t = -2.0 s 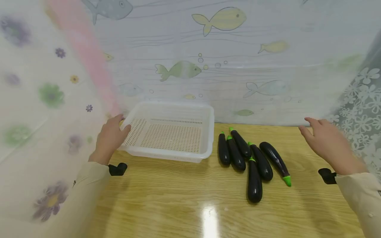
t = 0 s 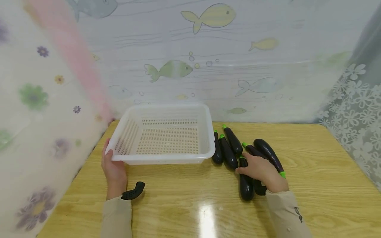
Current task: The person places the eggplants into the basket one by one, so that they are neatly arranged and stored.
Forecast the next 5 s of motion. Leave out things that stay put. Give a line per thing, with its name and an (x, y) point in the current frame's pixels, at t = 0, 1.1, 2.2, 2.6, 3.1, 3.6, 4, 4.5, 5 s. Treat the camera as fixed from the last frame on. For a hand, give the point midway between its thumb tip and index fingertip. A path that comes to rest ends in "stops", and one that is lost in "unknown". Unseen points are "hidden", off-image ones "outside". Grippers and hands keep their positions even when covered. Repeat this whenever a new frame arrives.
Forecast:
dark purple eggplant: (245, 179) (234, 144) (212, 128) (203, 129) (199, 136) (188, 143) stops
right hand: (237, 161) (233, 126) (214, 116) (203, 119) (192, 130) (194, 132) (195, 131) (197, 129) (208, 125)

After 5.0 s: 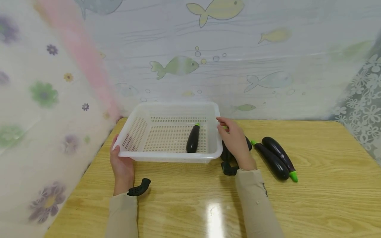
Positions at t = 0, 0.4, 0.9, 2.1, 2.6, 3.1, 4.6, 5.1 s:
dark purple eggplant: (246, 141) (246, 141) (238, 135) (238, 133) (239, 125) (245, 121) (223, 118) (216, 119)
right hand: (215, 122) (230, 120) (234, 127) (241, 129) (244, 124) (248, 118) (227, 111) (212, 115)

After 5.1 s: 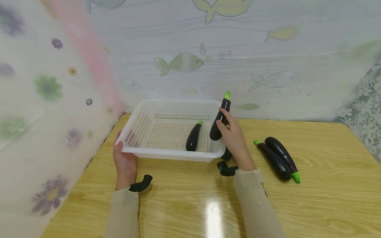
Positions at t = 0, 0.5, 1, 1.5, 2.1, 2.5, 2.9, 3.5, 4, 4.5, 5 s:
dark purple eggplant: (221, 118) (214, 120) (212, 123) (211, 124) (209, 133) (206, 136) stops
dark purple eggplant: (227, 153) (227, 153) (227, 153) (227, 153) (227, 153) (227, 153) (227, 153) (227, 153) (227, 153) (227, 153) (229, 144)
right hand: (216, 114) (208, 119) (207, 123) (206, 126) (203, 136) (204, 135) (205, 131) (218, 119) (228, 118) (224, 125) (220, 135)

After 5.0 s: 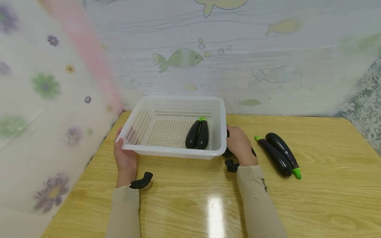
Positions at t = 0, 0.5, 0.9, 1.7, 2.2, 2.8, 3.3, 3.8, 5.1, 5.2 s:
dark purple eggplant: (229, 141) (230, 140) (231, 139) (231, 136) (233, 131) (237, 123) (235, 119) (227, 118) (213, 123) (212, 123)
right hand: (220, 132) (220, 131) (225, 128) (225, 126) (234, 120) (235, 111) (230, 109) (222, 108) (207, 116) (205, 117)

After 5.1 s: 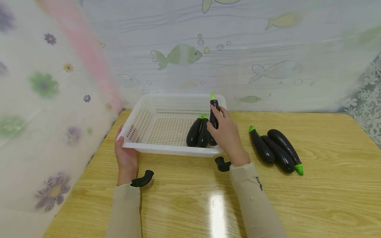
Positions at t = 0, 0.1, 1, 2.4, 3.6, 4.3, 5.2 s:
dark purple eggplant: (214, 120) (213, 120) (197, 133) stops
dark purple eggplant: (261, 145) (261, 145) (261, 145) (261, 145) (266, 149) (257, 146) (250, 146)
right hand: (207, 113) (206, 114) (206, 120) (221, 114) (240, 124) (238, 129) (220, 136)

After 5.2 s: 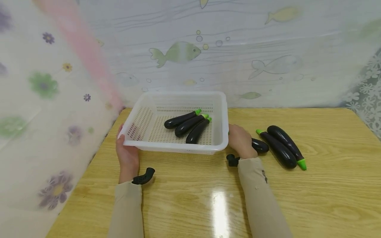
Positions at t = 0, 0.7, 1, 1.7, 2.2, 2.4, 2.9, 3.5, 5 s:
dark purple eggplant: (250, 142) (242, 132) (239, 129) (239, 126) (238, 124) (237, 123) (238, 122) (236, 118) (236, 112)
right hand: (220, 133) (227, 115) (233, 109) (229, 108) (229, 107) (229, 109) (231, 113) (232, 115) (250, 95)

